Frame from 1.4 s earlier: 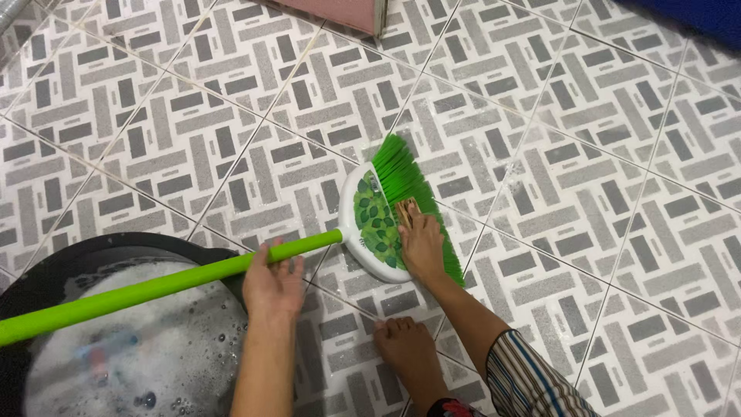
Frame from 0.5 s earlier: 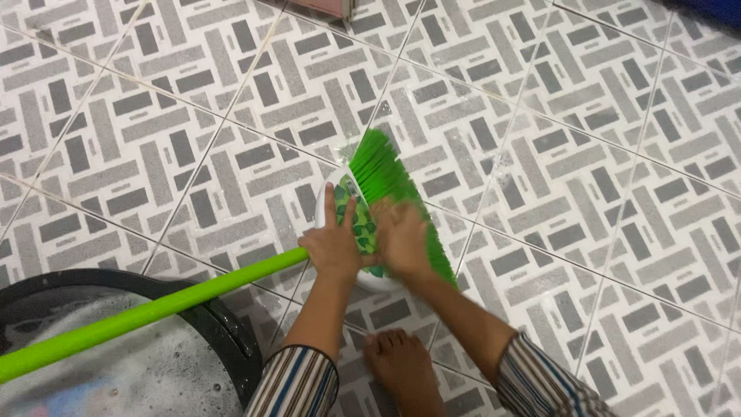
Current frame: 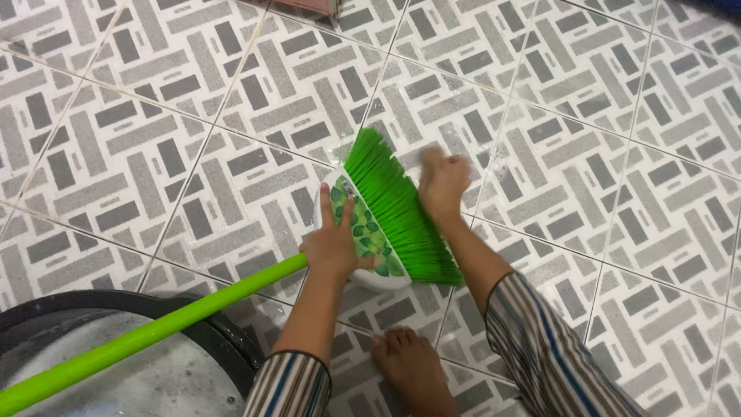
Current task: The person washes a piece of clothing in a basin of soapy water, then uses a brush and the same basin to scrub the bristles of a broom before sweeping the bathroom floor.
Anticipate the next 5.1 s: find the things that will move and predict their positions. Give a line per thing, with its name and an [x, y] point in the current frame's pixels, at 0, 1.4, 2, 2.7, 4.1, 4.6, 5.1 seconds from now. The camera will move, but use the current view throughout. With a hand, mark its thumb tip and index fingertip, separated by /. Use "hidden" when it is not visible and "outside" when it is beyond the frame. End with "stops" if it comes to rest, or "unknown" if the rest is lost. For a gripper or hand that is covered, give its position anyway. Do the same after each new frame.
wooden scrub brush: [433, 167] [379, 138] [374, 132] [378, 176] [389, 125] [386, 189] [423, 165]
left hand: [379, 269]/[345, 196] [377, 258]/[321, 180] [373, 255]/[317, 176] [374, 252]/[319, 175] [379, 249]/[324, 176] [376, 239]/[319, 172] [379, 237]/[322, 176]
right hand: [426, 165]/[420, 157] [370, 150]/[361, 134] [366, 147]/[355, 138] [374, 187]/[364, 169] [383, 136]/[379, 123] [395, 180]/[391, 163] [409, 178]/[413, 166]

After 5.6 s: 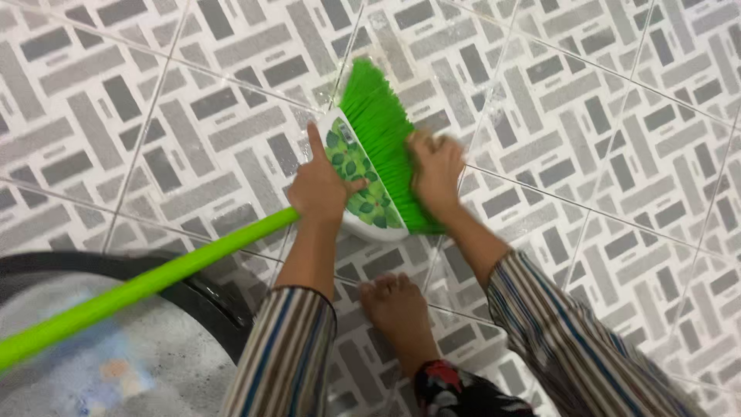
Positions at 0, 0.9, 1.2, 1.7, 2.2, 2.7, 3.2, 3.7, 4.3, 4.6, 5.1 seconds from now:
green broom with leaf-patterned head: [358, 176] [358, 171] [360, 177] [360, 182] [362, 176] [361, 178] [364, 179] [364, 176] [371, 180] stops
wooden scrub brush: [425, 149] [423, 212] [450, 157] [475, 181] [417, 175] [417, 124] [381, 122] [399, 63] [397, 97] [420, 112] [428, 193]
left hand: [368, 190]/[308, 126] [369, 182]/[308, 119] [373, 197]/[318, 122] [371, 195]/[314, 124] [372, 192]/[314, 122] [375, 192]/[317, 127] [374, 192]/[317, 127] [375, 189]/[316, 126] [379, 188]/[321, 127] [380, 186]/[321, 126] [383, 192]/[330, 129]
right hand: [421, 158]/[414, 143] [416, 225]/[409, 211] [447, 164]/[449, 141] [482, 178]/[486, 161] [407, 190]/[407, 164] [406, 133]/[397, 114] [387, 112]/[384, 101] [383, 74]/[374, 57] [386, 112]/[381, 89] [405, 122]/[404, 106] [419, 201]/[419, 181]

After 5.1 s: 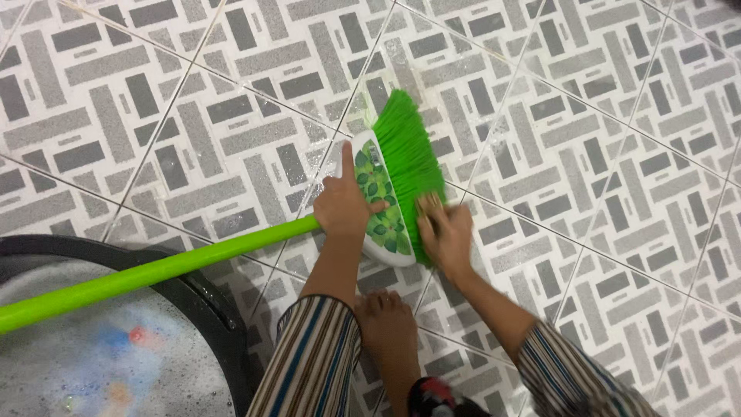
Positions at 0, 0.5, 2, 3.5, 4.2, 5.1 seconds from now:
wooden scrub brush: [432, 213] [433, 195] [496, 177] [430, 232] [394, 181] [367, 92]
left hand: [388, 208]/[343, 144] [389, 209]/[338, 147] [344, 227]/[377, 201] [395, 258]/[385, 189] [397, 247]/[364, 165] [390, 237]/[355, 165]
right hand: [422, 220]/[424, 201] [427, 199]/[422, 189] [493, 177]/[505, 159] [419, 233]/[418, 218] [383, 183]/[393, 171] [359, 95]/[365, 87]

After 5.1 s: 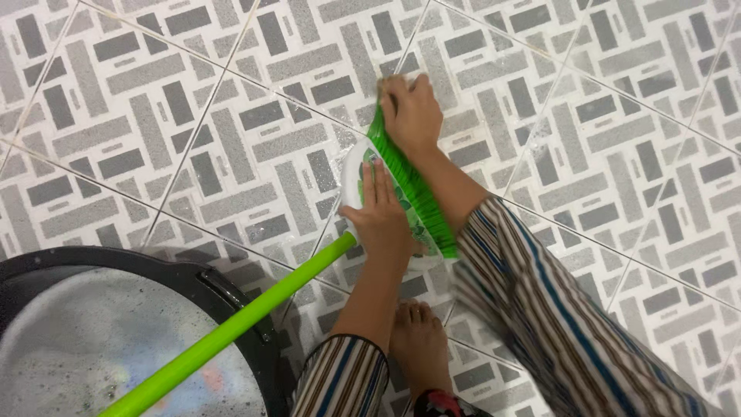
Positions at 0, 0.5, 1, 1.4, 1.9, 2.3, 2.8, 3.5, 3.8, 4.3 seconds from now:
green broom with leaf-patterned head: [389, 204] [390, 208] [396, 214] [398, 217] [394, 213] [401, 219] stops
wooden scrub brush: [394, 95] [435, 94] [385, 124] [367, 137] [422, 182] [448, 92] [415, 110] [387, 134] [388, 124] [427, 156]
left hand: [415, 246]/[380, 172] [424, 251]/[383, 177] [420, 223]/[378, 165] [399, 206]/[353, 155] [393, 205]/[355, 157] [398, 206]/[363, 158] [395, 204]/[360, 156] [402, 205]/[363, 158] stops
right hand: [385, 98]/[392, 89] [423, 96]/[429, 87] [387, 122]/[388, 113] [364, 151]/[363, 139] [415, 196]/[419, 179] [437, 91]/[441, 85] [411, 111]/[415, 110] [384, 132]/[390, 126] [387, 118]/[393, 108] [417, 169]/[423, 160]

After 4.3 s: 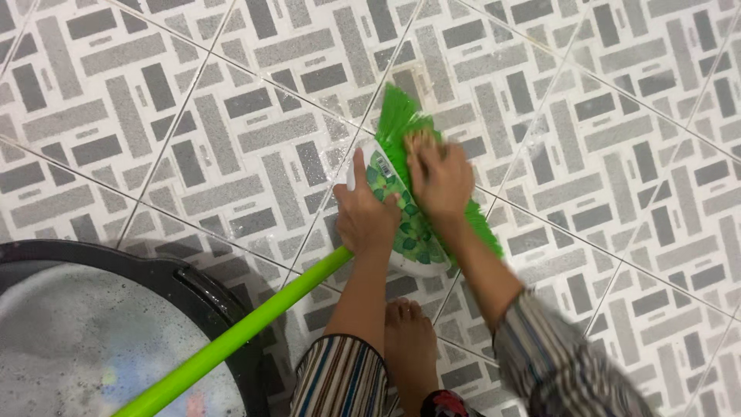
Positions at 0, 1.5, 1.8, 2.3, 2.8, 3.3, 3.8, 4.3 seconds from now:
wooden scrub brush: [421, 149] [462, 141] [467, 211] [451, 169] [467, 118] [446, 79] [407, 107] [490, 224]
right hand: [410, 163]/[417, 153] [454, 141]/[462, 138] [453, 220]/[465, 218] [441, 183]/[446, 172] [454, 127]/[454, 118] [426, 84]/[428, 76] [392, 109]/[400, 102] [473, 229]/[482, 218]

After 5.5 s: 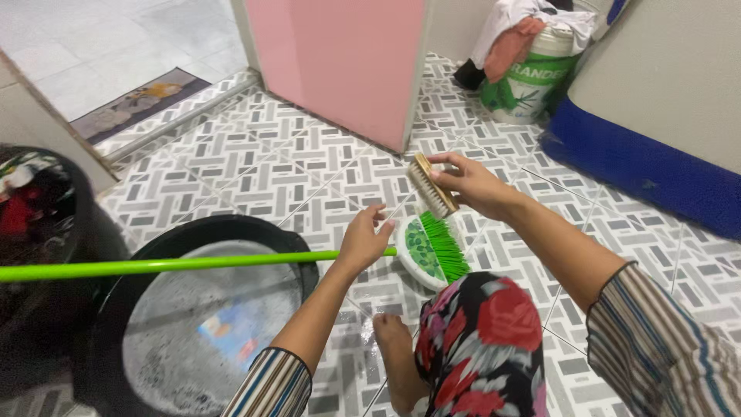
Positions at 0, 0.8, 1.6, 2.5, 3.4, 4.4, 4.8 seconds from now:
wooden scrub brush: [432, 185] [448, 242] [446, 211] [455, 248] [360, 223] [255, 339] [240, 326]
blue detergent sachet: [235, 334] [235, 334] [235, 334] [235, 334] [235, 334] [241, 375] [229, 362]
left hand: [392, 223]/[383, 207] [430, 266]/[420, 231] [427, 266]/[411, 223] [428, 265]/[409, 224] [277, 301]/[272, 294] [245, 375]/[239, 369] [191, 363]/[171, 353]
right hand: [434, 174]/[424, 164] [442, 244]/[445, 242] [443, 209]/[443, 208] [448, 251]/[452, 247] [356, 204]/[342, 212] [258, 361]/[258, 333] [235, 341]/[246, 324]

